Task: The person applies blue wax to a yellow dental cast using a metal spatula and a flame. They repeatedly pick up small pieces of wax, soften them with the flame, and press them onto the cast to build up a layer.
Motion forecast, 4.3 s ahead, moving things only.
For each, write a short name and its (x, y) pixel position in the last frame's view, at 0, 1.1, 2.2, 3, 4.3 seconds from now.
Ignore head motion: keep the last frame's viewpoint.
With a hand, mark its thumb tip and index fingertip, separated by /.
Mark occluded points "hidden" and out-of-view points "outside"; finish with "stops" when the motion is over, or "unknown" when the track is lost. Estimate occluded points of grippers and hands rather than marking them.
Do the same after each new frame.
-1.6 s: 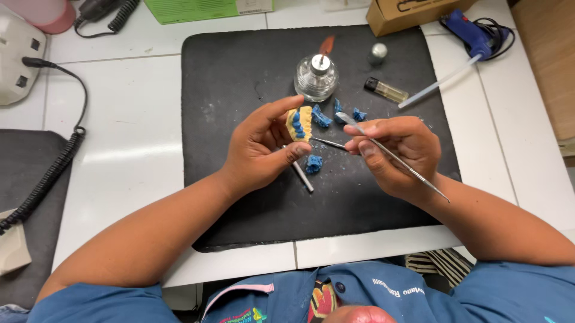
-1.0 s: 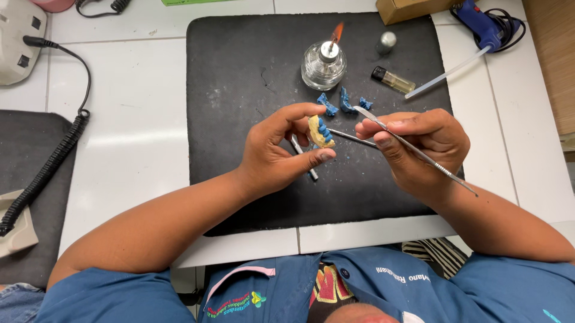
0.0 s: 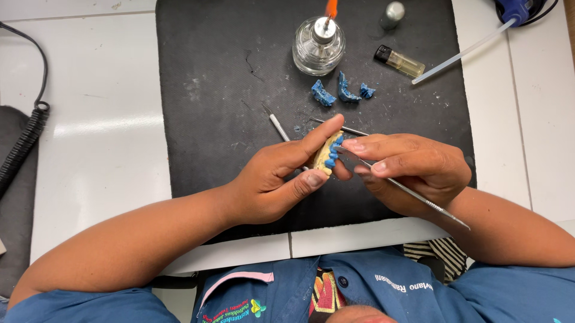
yellow dental cast with blue wax: (329, 153) (314, 163) (314, 168) (311, 170) (319, 164)
metal wax spatula with flat blade: (404, 188) (408, 209) (407, 211) (402, 199) (394, 201)
left hand: (318, 177)/(335, 119) (322, 193)/(324, 147) (318, 189)/(311, 155) (298, 176)/(333, 139) (322, 181)/(326, 152)
right hand: (358, 172)/(372, 165) (364, 197)/(377, 183) (356, 197)/(370, 186) (359, 185)/(374, 171) (351, 184)/(359, 174)

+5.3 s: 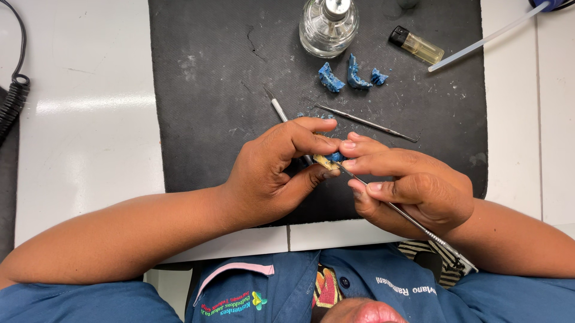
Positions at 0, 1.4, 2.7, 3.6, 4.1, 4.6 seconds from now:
metal wax spatula with flat blade: (409, 218) (410, 219) (418, 215) (420, 214) (428, 216) (426, 217)
left hand: (332, 173)/(327, 149) (329, 174)/(326, 149) (333, 174)/(350, 127) (336, 175)/(352, 135) stops
right hand: (347, 187)/(373, 185) (351, 191)/(372, 186) (355, 186)/(382, 184) stops

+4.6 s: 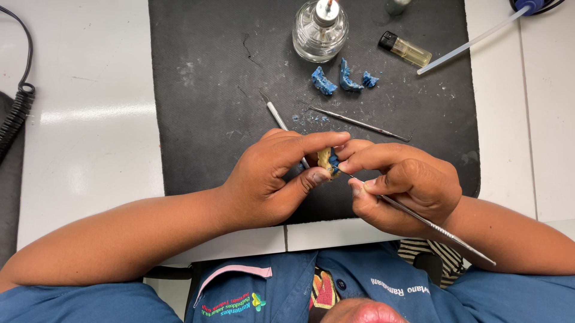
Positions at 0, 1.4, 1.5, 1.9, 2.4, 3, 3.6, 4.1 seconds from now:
metal wax spatula with flat blade: (416, 215) (420, 213) (418, 211) (425, 204) (424, 204) (419, 208) (427, 170) (427, 202)
left hand: (327, 177)/(342, 138) (330, 181)/(343, 144) (329, 181)/(343, 144) (326, 180)/(340, 144) (322, 176)/(340, 127) (323, 174)/(343, 127) (318, 170)/(343, 125) (317, 167)/(342, 123)
right hand: (348, 185)/(376, 185) (351, 186)/(379, 184) (351, 186)/(379, 183) (364, 187)/(386, 179) (362, 186)/(386, 177) (354, 187)/(378, 184) (373, 166)/(384, 153) (353, 183)/(371, 173)

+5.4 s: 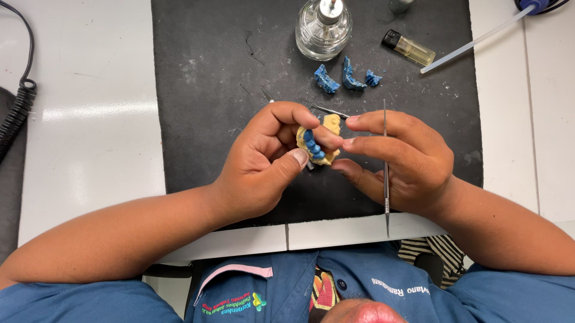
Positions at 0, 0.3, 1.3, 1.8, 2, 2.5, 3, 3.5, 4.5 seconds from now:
yellow dental cast with blue wax: (317, 145) (317, 157) (321, 162) (329, 161) (333, 164) (342, 149) (332, 148) (327, 147) (327, 154)
metal wax spatula with flat blade: (386, 168) (381, 179) (375, 177) (377, 175) (382, 179) (384, 183) (421, 183) (415, 184) (410, 192)
left hand: (304, 154)/(314, 126) (300, 152)/(331, 123) (310, 160)/(345, 130) (319, 165)/(345, 118) (322, 172)/(348, 126) (322, 172)/(342, 119) (313, 148)/(339, 119) (308, 137)/(340, 118) (308, 141)/(336, 119)
right hand: (334, 167)/(353, 143) (331, 178)/(345, 160) (331, 170)/(341, 159) (336, 170)/(343, 158) (334, 176)/(345, 160) (335, 176)/(350, 165) (388, 165)/(396, 138) (384, 172)/(397, 143) (362, 169)/(373, 157)

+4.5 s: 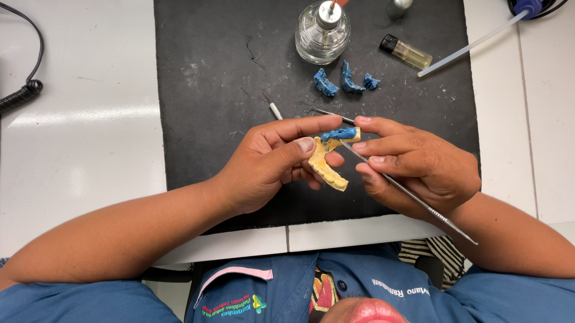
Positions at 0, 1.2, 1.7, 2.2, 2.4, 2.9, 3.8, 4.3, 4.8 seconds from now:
yellow dental cast with blue wax: (327, 155) (330, 157) (330, 160) (330, 161) (324, 161) (301, 107) (258, 92) (256, 101) (261, 98)
metal wax spatula with flat blade: (408, 192) (397, 196) (396, 202) (399, 204) (415, 204) (473, 158) (352, 180) stops
metal waxing probe with curved tips: (345, 119) (345, 119) (345, 119) (345, 119) (345, 119) (345, 119) (368, 162) (515, 146) (574, 201)
left hand: (309, 142)/(335, 121) (315, 149)/(340, 132) (315, 151)/(341, 133) (314, 152)/(341, 137) (313, 149)/(340, 136) (283, 118)/(302, 78) (258, 117)/(250, 61) (261, 123)/(254, 71) (265, 126)/(257, 68)
right hand: (361, 170)/(372, 158) (349, 161)/(364, 165) (348, 167)/(365, 169) (350, 170)/(366, 172) (356, 175)/(370, 175) (392, 135)/(382, 133) (380, 165)/(390, 162) (547, 128)/(519, 142) (507, 155)/(506, 158)

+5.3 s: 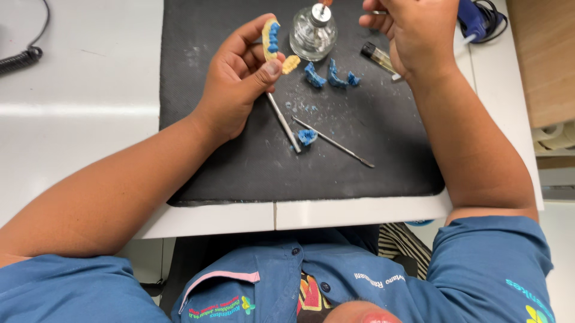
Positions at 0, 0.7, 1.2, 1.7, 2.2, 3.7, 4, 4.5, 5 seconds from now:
yellow dental cast with blue wax: (276, 47) (274, 46) (274, 45) (273, 43) (273, 44) (272, 48) (284, 53) (294, 74) (294, 74)
metal waxing probe with curved tips: (381, 12) outside outside outside outside (401, 19) (408, 0) (395, 2) (389, 23)
left hand: (277, 65)/(271, 22) (275, 61)/(272, 23) (275, 60)/(273, 22) (275, 60)/(272, 22) (273, 61)/(271, 21) (272, 64)/(270, 25) (279, 70)/(283, 32) (283, 78)/(295, 49) (291, 98)/(297, 50)
right hand: outside outside outside outside outside/(378, 1) (367, 34)/(373, 34) outside/(382, 5) outside/(375, 3) (377, 26)/(382, 20)

